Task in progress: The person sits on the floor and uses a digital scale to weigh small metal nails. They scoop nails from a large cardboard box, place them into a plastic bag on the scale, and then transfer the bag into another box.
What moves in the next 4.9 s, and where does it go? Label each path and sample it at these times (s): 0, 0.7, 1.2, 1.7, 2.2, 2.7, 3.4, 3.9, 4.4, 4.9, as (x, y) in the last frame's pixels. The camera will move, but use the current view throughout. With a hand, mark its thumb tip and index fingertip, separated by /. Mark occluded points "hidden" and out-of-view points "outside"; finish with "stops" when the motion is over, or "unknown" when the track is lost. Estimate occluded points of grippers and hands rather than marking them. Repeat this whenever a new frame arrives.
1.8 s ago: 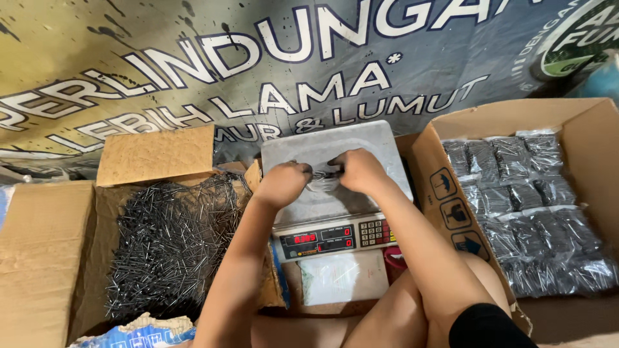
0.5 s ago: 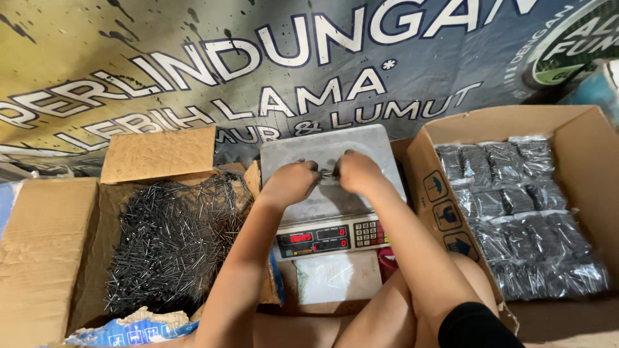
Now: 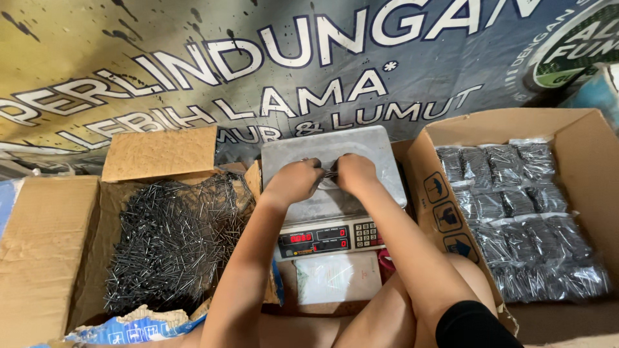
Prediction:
bunch of metal nails: hidden hidden hidden hidden hidden hidden hidden (222, 246) (222, 244) (213, 236)
left hand: (319, 179)/(317, 180) (315, 177)/(315, 178) (317, 176)/(319, 177) (283, 205)/(279, 185) (183, 261)/(165, 259) (184, 251)/(167, 246) (173, 251)/(161, 247) (170, 252)/(157, 247) (179, 256)/(161, 245) (174, 238)/(186, 231)
right hand: (344, 174)/(346, 171) (344, 174)/(343, 174) (343, 171)/(339, 167) (328, 167)/(323, 158) (235, 262)/(242, 250) (212, 271)/(233, 227) (229, 254)/(235, 238) (231, 243)/(237, 232) (223, 250)/(229, 241) (195, 243)/(199, 240)

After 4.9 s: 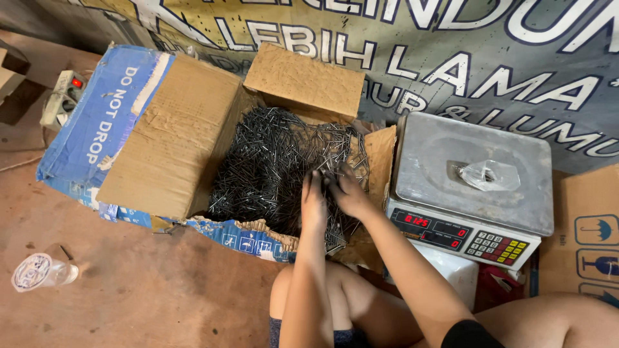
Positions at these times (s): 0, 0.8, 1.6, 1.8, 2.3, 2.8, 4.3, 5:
bunch of metal nails: (327, 180) (335, 171) (341, 177) (342, 177) (355, 178) (348, 189) (348, 182) (353, 198)
left hand: (319, 167)/(317, 165) (333, 180)/(333, 166) (333, 174)/(325, 167) (340, 178)/(332, 169) (330, 190)/(330, 187) (349, 186)/(346, 186) (353, 185)/(348, 171) (369, 214)/(345, 156)
right hand: (324, 180)/(327, 178) (336, 169)/(334, 165) (343, 175)/(340, 172) (339, 186)/(335, 179) (363, 177)/(359, 172) (345, 193)/(342, 191) (352, 184)/(347, 183) (348, 181)/(349, 189)

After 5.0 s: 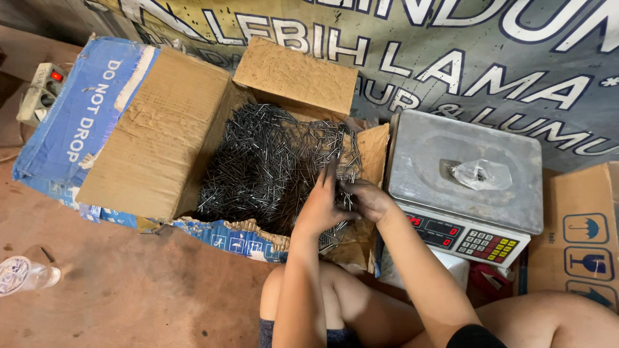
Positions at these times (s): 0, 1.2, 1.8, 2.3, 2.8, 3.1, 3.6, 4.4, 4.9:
bunch of metal nails: (343, 198) (350, 202) (347, 201) (345, 203) (354, 203) (393, 207) (471, 164) (473, 168) (487, 167)
left hand: (360, 216)/(335, 156) (362, 236)/(355, 176) (355, 217)/(351, 182) (357, 224)/(350, 187) (361, 226)/(358, 188) (395, 254)/(374, 180) (459, 181)/(470, 180) (458, 160)/(464, 165) (465, 166)/(466, 168)
right hand: (338, 181)/(340, 188) (341, 190)/(337, 189) (340, 195)/(336, 194) (337, 203)/(334, 201) (340, 212)/(339, 208) (397, 222)/(386, 216) (467, 167)/(465, 160) (485, 177)/(482, 174) (504, 177)/(498, 172)

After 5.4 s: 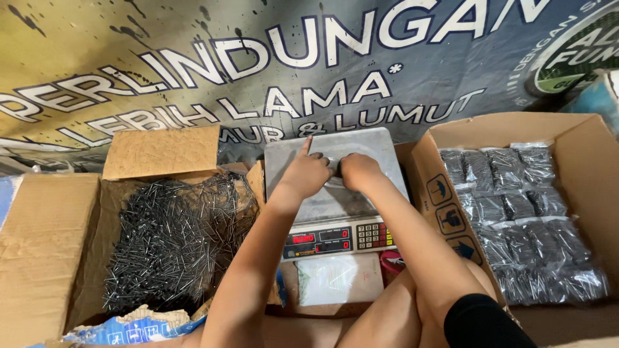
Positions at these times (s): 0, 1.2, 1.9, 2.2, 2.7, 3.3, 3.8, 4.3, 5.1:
bunch of metal nails: hidden hidden hidden hidden hidden hidden (153, 259) (160, 260) (185, 241)
left hand: (320, 175)/(329, 174) (214, 250)/(196, 235) (202, 243)/(184, 228) (200, 246)/(183, 230) (190, 243)/(175, 228) (126, 262)/(124, 261) (129, 258)/(127, 258) (126, 259)/(125, 258) (170, 246)/(179, 237)
right hand: (348, 172)/(348, 170) (237, 239)/(231, 241) (264, 236)/(237, 241) (256, 240)/(235, 242) (243, 243)/(233, 241) (205, 238)/(207, 233) (214, 276)/(176, 250) (215, 261)/(202, 251) (209, 238)/(206, 231)

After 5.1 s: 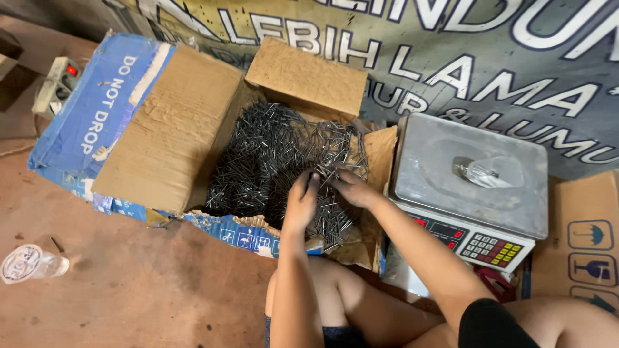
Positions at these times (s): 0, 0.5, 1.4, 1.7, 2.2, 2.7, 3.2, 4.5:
bunch of metal nails: (325, 175) (342, 174) (343, 172) (342, 182) (344, 179) (349, 196) (345, 194) (352, 200)
left hand: (318, 175)/(320, 168) (340, 182)/(337, 174) (343, 191)/(340, 178) (340, 193)/(338, 178) (340, 183)/(339, 180) (366, 228)/(344, 164) (356, 215)/(343, 166) (359, 218)/(354, 164)
right hand: (328, 180)/(326, 173) (343, 178)/(341, 170) (345, 171)/(350, 176) (337, 183)/(340, 185) (344, 175)/(345, 175) (346, 181)/(343, 181) (338, 190)/(339, 184) (340, 195)/(339, 186)

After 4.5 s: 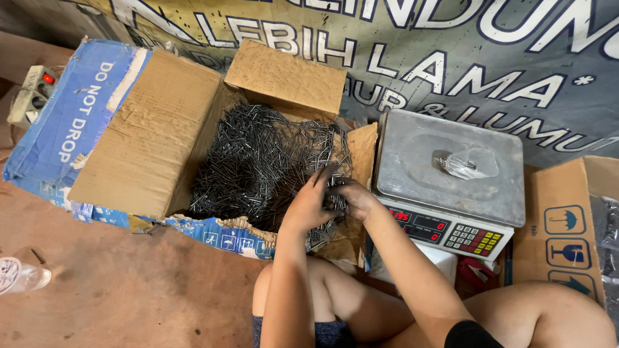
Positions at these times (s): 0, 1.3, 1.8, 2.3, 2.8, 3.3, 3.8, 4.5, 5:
bunch of metal nails: (335, 196) (331, 202) (336, 201) (372, 193) (507, 159) (466, 161) (474, 159) (476, 161) (485, 163)
left hand: (341, 214)/(334, 161) (341, 222)/(334, 185) (344, 221)/(336, 177) (355, 233)/(340, 168) (455, 196)/(472, 176) (449, 162)/(453, 164) (454, 154)/(456, 160) (458, 155)/(463, 158) (463, 163)/(474, 157)
right hand: (325, 193)/(324, 184) (321, 204)/(320, 200) (334, 188)/(327, 196) (357, 189)/(356, 189) (484, 156)/(493, 146) (474, 171)/(470, 163) (473, 166)/(473, 149) (484, 169)/(484, 164) (492, 166)/(489, 150)

